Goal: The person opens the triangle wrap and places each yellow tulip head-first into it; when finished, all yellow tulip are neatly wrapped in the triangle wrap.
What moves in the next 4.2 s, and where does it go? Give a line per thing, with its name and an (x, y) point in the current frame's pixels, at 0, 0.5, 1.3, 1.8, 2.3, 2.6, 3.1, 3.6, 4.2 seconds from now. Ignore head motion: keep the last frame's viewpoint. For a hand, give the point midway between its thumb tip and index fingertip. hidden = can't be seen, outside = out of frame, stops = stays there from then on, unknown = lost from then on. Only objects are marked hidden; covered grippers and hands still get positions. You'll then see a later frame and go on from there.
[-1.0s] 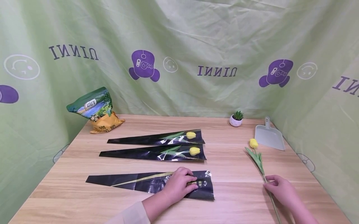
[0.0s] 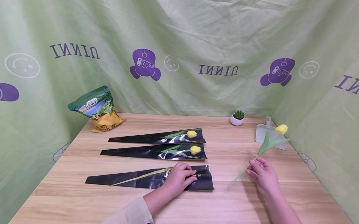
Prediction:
yellow tulip with green stem: (260, 153) (256, 152) (249, 155) (234, 162) (227, 165) stops
right hand: (254, 161) (247, 158) (239, 161) (224, 168) (215, 170) (215, 171) (220, 169) (238, 161) (246, 158)

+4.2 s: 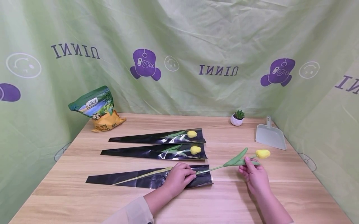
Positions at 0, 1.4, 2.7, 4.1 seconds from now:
yellow tulip with green stem: (227, 164) (204, 171) (202, 173) (188, 174)
right hand: (246, 158) (223, 168) (236, 169) (215, 175)

